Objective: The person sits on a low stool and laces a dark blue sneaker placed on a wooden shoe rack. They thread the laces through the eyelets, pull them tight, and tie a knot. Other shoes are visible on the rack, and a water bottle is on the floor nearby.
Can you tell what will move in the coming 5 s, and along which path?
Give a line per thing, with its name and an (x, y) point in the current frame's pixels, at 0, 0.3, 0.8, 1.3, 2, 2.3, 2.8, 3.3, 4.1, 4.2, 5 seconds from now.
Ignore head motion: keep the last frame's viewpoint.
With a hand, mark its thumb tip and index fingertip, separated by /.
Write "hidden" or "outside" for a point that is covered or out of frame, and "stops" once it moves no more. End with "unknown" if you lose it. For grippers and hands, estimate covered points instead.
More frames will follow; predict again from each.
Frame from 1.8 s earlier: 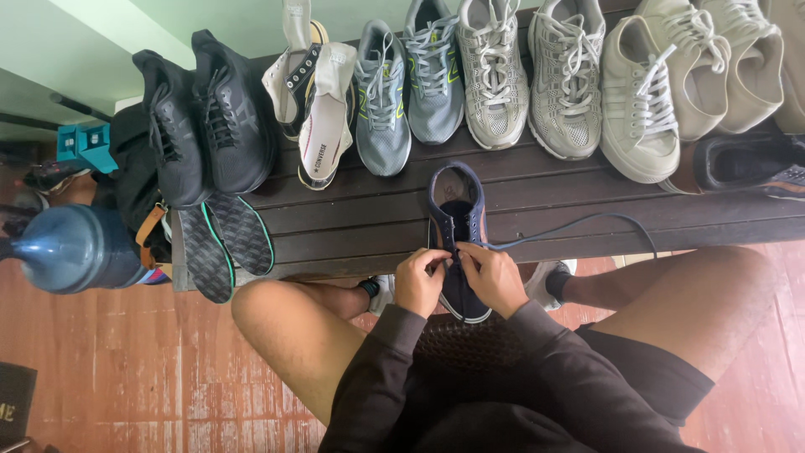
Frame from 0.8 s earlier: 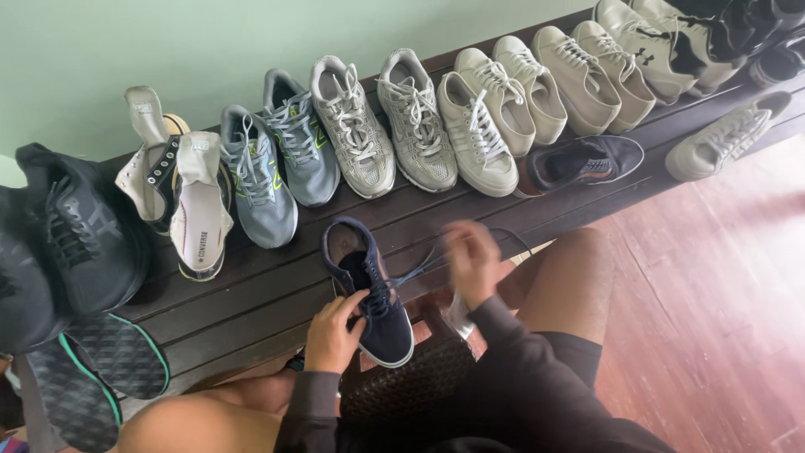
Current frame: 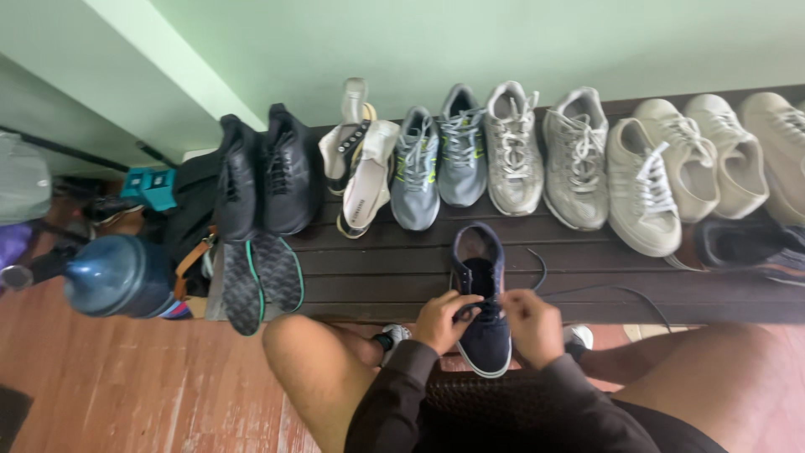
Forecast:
dark blue sneaker: (482, 299) (479, 302) (479, 301) (478, 300) (503, 276) (503, 276) (503, 276) (503, 276) (503, 276) (503, 276) (492, 283)
dark blue shoelace: (493, 306) (521, 298) (508, 307) (438, 290) (590, 314) (602, 335) (589, 336) (761, 416) (512, 308) (491, 310) (497, 302)
left hand: (480, 312)/(482, 300) (475, 307)/(481, 301) (487, 315)/(487, 301) (366, 285)/(375, 275) (522, 327)/(530, 296) (524, 324)/(517, 296) (549, 337)/(547, 302) unknown
right hand: (504, 302)/(505, 300) (600, 271)/(594, 280) (517, 339)/(507, 342) (502, 310)/(500, 304) (613, 351)/(563, 304) (606, 380)/(565, 315) (649, 344)/(630, 285) (705, 362)/(704, 294) (575, 296)/(571, 289) (522, 308)/(514, 299) (509, 301)/(504, 291)

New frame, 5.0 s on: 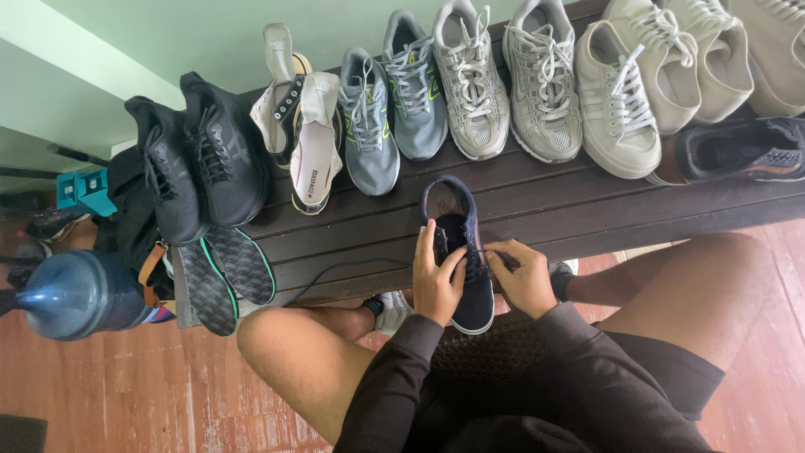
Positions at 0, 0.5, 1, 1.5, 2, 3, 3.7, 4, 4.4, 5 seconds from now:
dark blue shoelace: (475, 259) (464, 261) (453, 264) (446, 259) (465, 272) (412, 262) (449, 276) (453, 270) (444, 269) (451, 265)
left hand: (464, 256)/(466, 250) (459, 256)/(456, 254) (297, 259)/(278, 253) (434, 260)/(433, 261) (454, 285)/(455, 281) (278, 255)/(286, 243) (418, 261)/(425, 254) (433, 267)/(427, 265) (436, 266)/(433, 262) (438, 264)/(433, 261)
right hand: (488, 256)/(482, 247) (463, 251)/(477, 256) (469, 244)/(479, 254) (467, 243)/(477, 254) (491, 256)/(482, 265) (480, 265)/(478, 277) (448, 336)/(437, 305) (445, 264)/(438, 250) (452, 259)/(446, 244) (449, 261)/(441, 253)

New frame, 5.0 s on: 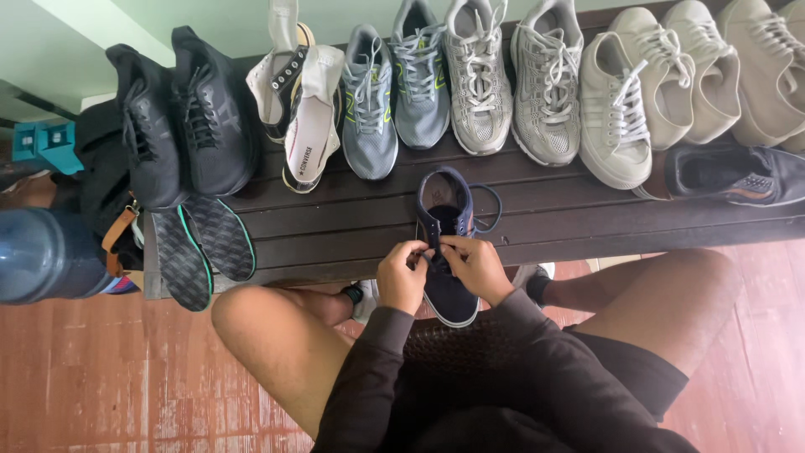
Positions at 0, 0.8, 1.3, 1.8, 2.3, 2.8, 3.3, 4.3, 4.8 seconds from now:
dark blue sneaker: (448, 247) (448, 253) (445, 219) (451, 259) (449, 246) (449, 245) (450, 247) (472, 245) (472, 245)
dark blue shoelace: (445, 255) (445, 253) (448, 238) (454, 258) (534, 235) (460, 249) (457, 253) (459, 273) (530, 362)
left hand: (432, 253)/(427, 249) (419, 255)/(427, 243) (437, 251)/(437, 246) (439, 251)/(446, 229) (438, 249)/(447, 236) (428, 259)/(446, 239) (443, 258)/(448, 241) (432, 293)/(445, 281) outside
right hand: (443, 251)/(435, 243) (444, 249)/(441, 258) (446, 248)/(444, 248) (452, 246)/(448, 245) (770, 213)/(758, 207) (462, 255)/(470, 245) (465, 244)/(465, 225) (483, 324)/(468, 314) outside

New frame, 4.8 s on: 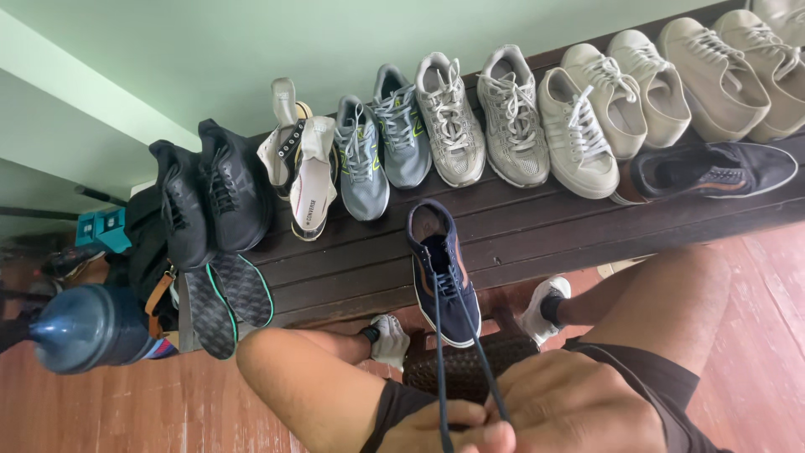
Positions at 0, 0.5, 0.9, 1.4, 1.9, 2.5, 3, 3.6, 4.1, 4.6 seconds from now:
dark blue shoelace: (459, 340) (457, 349) (442, 269) (449, 275) (456, 275) (455, 272) (448, 270) (428, 252) (437, 279) (437, 289)
right hand: outside/(502, 451) outside/(474, 436) (445, 307)/(457, 323) (468, 261)/(462, 253) (470, 265)/(465, 261) (467, 259)/(461, 253) (447, 257)/(457, 255) (448, 254)/(466, 257) (460, 257)/(452, 233) (447, 257)/(455, 238)

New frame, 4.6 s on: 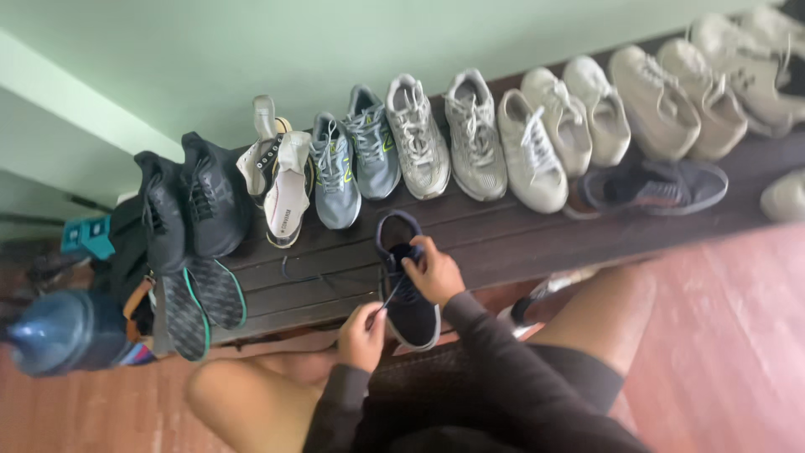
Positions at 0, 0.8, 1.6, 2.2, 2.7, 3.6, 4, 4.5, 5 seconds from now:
dark blue sneaker: (406, 281) (415, 279) (397, 259) (397, 259) (397, 259) (403, 273) (401, 270) stops
dark blue shoelace: (395, 292) (381, 265) (401, 274) (387, 266) (387, 265) (398, 286) (403, 284) (436, 233) (383, 264)
left hand: (382, 309)/(381, 305) (336, 267)/(340, 275) (411, 320)/(418, 322) (413, 294)/(426, 285) (377, 286)/(380, 277) (385, 281)/(384, 275) (384, 283)/(386, 246) (377, 280)/(387, 248) (385, 281)/(393, 278)
right hand: (405, 263)/(412, 244) (415, 259)/(415, 235) (459, 299)/(468, 300) (410, 296)/(406, 271) (417, 285)/(418, 298) (404, 278)/(401, 272) (401, 275)/(400, 268) (553, 200)/(545, 194) (420, 281)/(427, 264)

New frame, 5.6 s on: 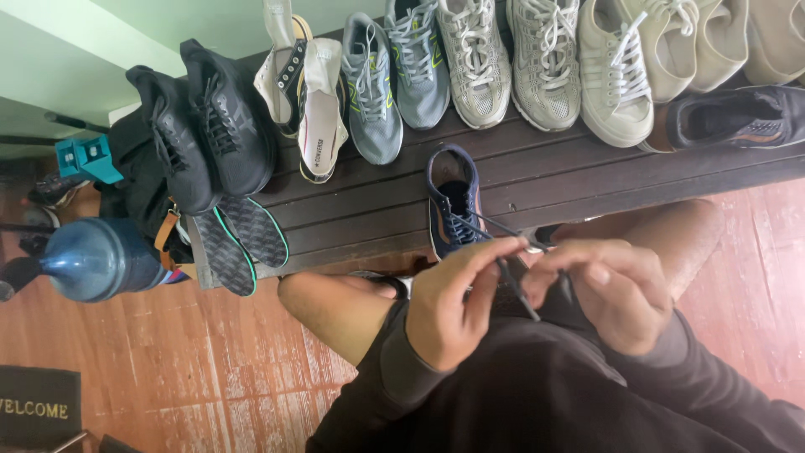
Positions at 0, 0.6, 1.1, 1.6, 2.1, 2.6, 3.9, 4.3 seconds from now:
dark blue sneaker: (455, 210) (455, 210) (455, 210) (473, 213) (468, 216) (460, 218) (452, 217) (458, 222)
dark blue shoelace: (484, 242) (479, 234) (463, 225) (474, 222) (470, 226) (425, 216) (457, 227) (457, 229)
left hand: (492, 261)/(517, 236) (495, 319)/(504, 294) (374, 229)/(367, 224) (463, 205)/(464, 188) (457, 201)/(460, 200) (333, 232)/(337, 231) (434, 235)/(441, 231) (435, 218)/(433, 215)
right hand: (585, 268)/(536, 268) (519, 294)/(506, 263) (489, 224)/(485, 215) (480, 209)/(481, 203) (466, 195)/(480, 203) (462, 202)/(471, 194) (478, 261)/(478, 267) (460, 197)/(456, 187)

